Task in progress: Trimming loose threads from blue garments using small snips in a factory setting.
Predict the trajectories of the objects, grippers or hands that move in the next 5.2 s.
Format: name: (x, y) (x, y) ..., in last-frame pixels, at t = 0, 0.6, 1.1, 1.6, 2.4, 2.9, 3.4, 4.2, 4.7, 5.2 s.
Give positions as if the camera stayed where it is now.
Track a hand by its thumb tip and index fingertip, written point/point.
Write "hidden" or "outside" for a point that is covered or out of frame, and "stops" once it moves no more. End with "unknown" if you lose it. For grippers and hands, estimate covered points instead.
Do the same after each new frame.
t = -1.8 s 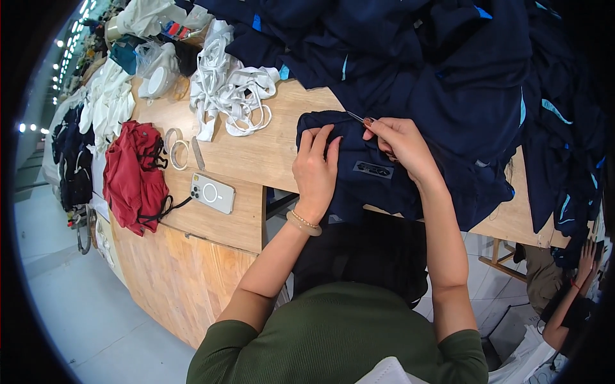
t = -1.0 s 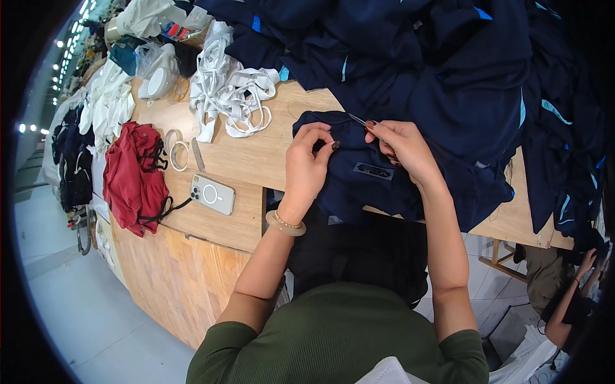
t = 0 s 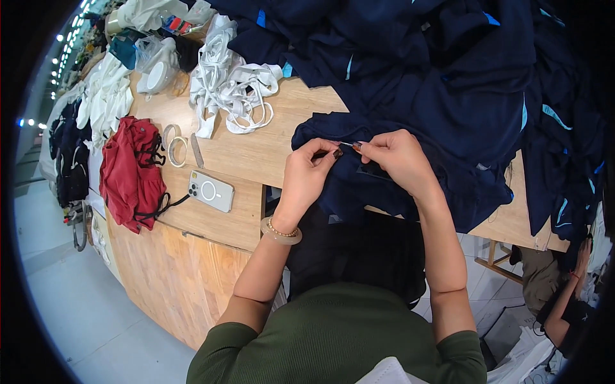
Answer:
small red-handled thread snips: (358, 146) (356, 144) (367, 137) (369, 139) (368, 140) (368, 143) (363, 148) (363, 150) (352, 150) (363, 145)
right hand: (361, 146)/(369, 160) (359, 143)/(364, 156) (368, 137)/(372, 153) (372, 136)/(373, 156) (371, 137)/(373, 156) (371, 139)/(373, 159) (366, 148)/(370, 163) (366, 151)/(371, 164) (355, 149)/(362, 162) (368, 144)/(370, 158)

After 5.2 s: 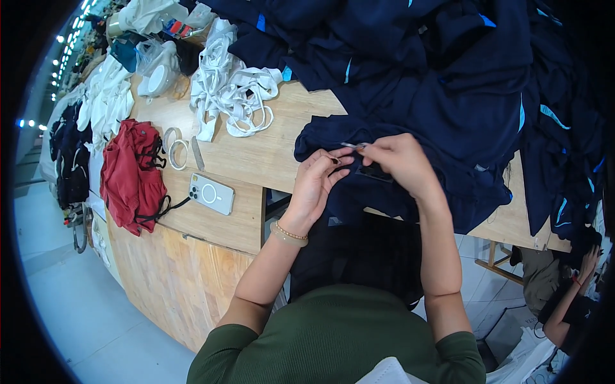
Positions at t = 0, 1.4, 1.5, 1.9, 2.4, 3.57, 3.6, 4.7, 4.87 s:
small red-handled thread snips: (361, 148) (378, 148) (376, 151) (369, 151) (366, 150) (363, 149) (363, 149) (362, 125) (342, 128)
navy shorts with grey inner label: (400, 179) (400, 179) (399, 179) (399, 179) (400, 179) (399, 178) (399, 179) (387, 175) (383, 176)
left hand: (332, 154)/(336, 156) (344, 154)/(343, 161) (344, 155)/(344, 160) (342, 154)/(344, 158) (342, 155)/(344, 159) (343, 157)/(342, 162) (344, 157)/(342, 162) (292, 133)/(293, 131) (288, 133)/(291, 134)
right hand: (366, 146)/(369, 160) (383, 145)/(385, 158) (379, 150)/(384, 163) (374, 151)/(378, 163) (372, 151)/(378, 163) (372, 151)/(376, 161) (372, 151)/(376, 161) (364, 130)/(366, 124) (340, 139)/(343, 126)

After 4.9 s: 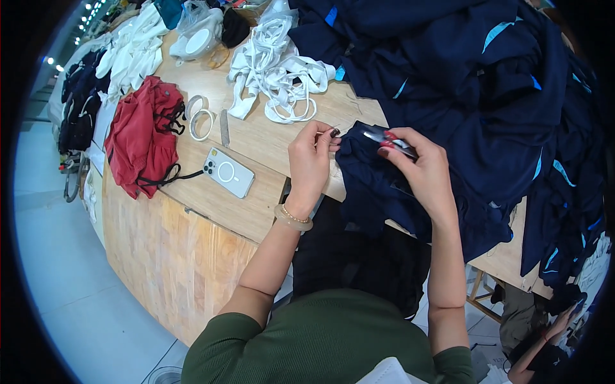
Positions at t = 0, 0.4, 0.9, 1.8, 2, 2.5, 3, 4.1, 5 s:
small red-handled thread snips: (389, 140) (368, 138) (363, 139) (499, 239) (495, 248) (488, 226) (493, 230) (483, 239) (470, 240)
navy shorts with grey inner label: (411, 194) (411, 194) (412, 198) (428, 197) (434, 203) stops
left hand: (330, 131)/(333, 133) (333, 132)/(335, 135) (333, 134)/(336, 135) (355, 137)/(359, 124) (377, 159)/(385, 139) (372, 130)/(381, 116) (473, 222)/(480, 214) (453, 237)/(458, 238) (449, 237)/(455, 237)
right hand: (386, 151)/(390, 139) (374, 146)/(377, 136) (371, 145)/(371, 137) (490, 230)/(491, 227) (488, 237)/(491, 229) (482, 221)/(484, 219) (484, 226)/(482, 225) (488, 236)/(480, 243) (472, 240)/(464, 253)

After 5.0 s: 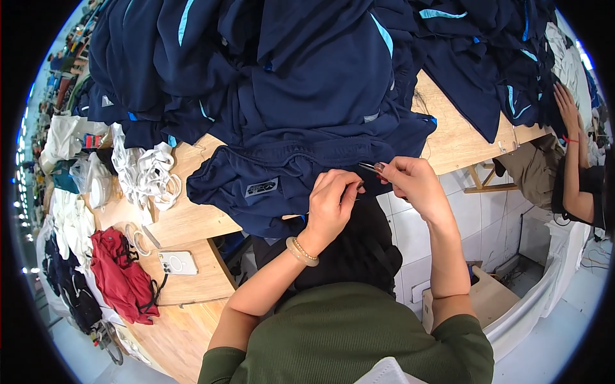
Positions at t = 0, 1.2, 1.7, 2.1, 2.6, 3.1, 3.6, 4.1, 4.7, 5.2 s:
small red-handled thread snips: (379, 169) (378, 179) (382, 167) (364, 164) (362, 160) (365, 158) (411, 160) (419, 151) (408, 111) (284, 123)
navy shorts with grey inner label: (303, 173) (305, 166) (303, 165) (304, 165) (304, 165) (302, 167) (309, 171) (308, 166) (313, 163) (306, 165)
left hand: (353, 184)/(357, 181) (355, 131)/(354, 130) (338, 131)/(338, 134) (333, 136)/(334, 138) (331, 140)/(332, 145) (320, 140)/(321, 141) (160, 203)/(169, 202) (194, 195)/(201, 187) (191, 171)/(188, 165) (221, 142)/(218, 144)
right hand: (380, 168)/(385, 185) (368, 185)/(358, 170) (394, 154)/(371, 166) (374, 154)/(360, 174) (371, 150)/(362, 171) (372, 151)/(367, 169) (395, 157)/(399, 152) (401, 149)/(395, 138) (396, 117)/(388, 109) (285, 132)/(281, 122)

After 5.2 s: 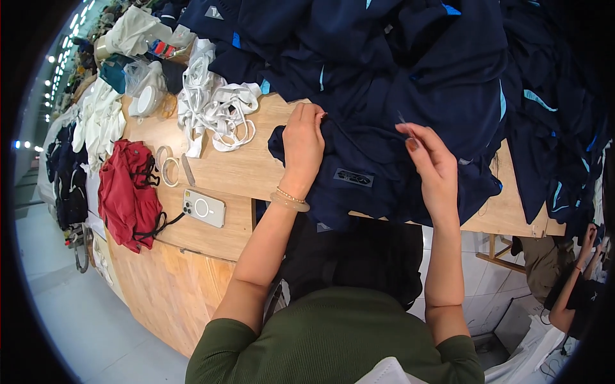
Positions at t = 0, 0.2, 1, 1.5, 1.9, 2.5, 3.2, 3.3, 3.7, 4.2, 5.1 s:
small red-handled thread snips: (409, 132) (384, 125) (357, 122) (353, 122) (348, 123) (503, 188) (466, 186) (473, 186) (509, 164) (504, 170) hidden
navy shorts with grey inner label: (382, 173) (380, 170) (380, 173) (379, 173) (380, 173) (382, 176) (375, 177) (376, 177) (383, 152) (383, 156) (381, 163)
left hand: (322, 114)/(318, 114) (318, 112)/(317, 113) (324, 114)/(325, 111) (324, 112)/(324, 110) (324, 114)/(324, 111) (237, 137)/(250, 136) (277, 136)/(285, 136) (265, 127)/(276, 123) (208, 128)/(246, 108) (203, 125)/(243, 104) (249, 116)/(267, 97)
right hand: (409, 142)/(404, 129) (380, 134)/(384, 119) (356, 127)/(363, 120) (352, 128)/(360, 121) (349, 129)/(357, 123) (490, 183)/(487, 182) (450, 193)/(451, 181) (462, 191)/(458, 180) (509, 159)/(509, 142) (503, 161)/(506, 151) (501, 165)/(499, 150)

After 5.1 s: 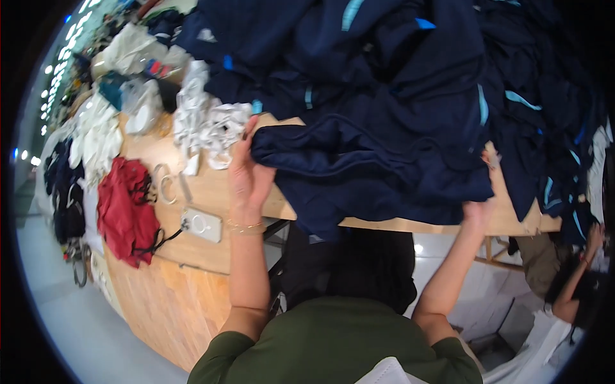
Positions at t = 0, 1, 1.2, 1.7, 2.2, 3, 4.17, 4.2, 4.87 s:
small red-handled thread snips: hidden (485, 166) (473, 159) (483, 150) (515, 118) (494, 179) (479, 206) (478, 204) (435, 207)
navy shorts with grey inner label: (365, 175) (370, 175) (369, 176) (364, 173) (363, 157) (380, 164) (380, 177) (377, 177) (373, 172)
left hand: (238, 137)/(255, 118) (245, 149)/(261, 129) (265, 168)/(272, 142) (257, 135)/(256, 114) (231, 96)/(240, 80) (251, 150)/(234, 126) (276, 176)/(271, 170) (276, 177)/(270, 171) (315, 193)/(301, 197)
right hand: (484, 166)/(481, 152) (457, 175)/(474, 148) (454, 166)/(477, 146) (456, 158)/(460, 151) (493, 124)/(500, 123) (493, 169)/(497, 155) (472, 194)/(478, 192) (472, 193)/(477, 191) (420, 210)/(410, 211)

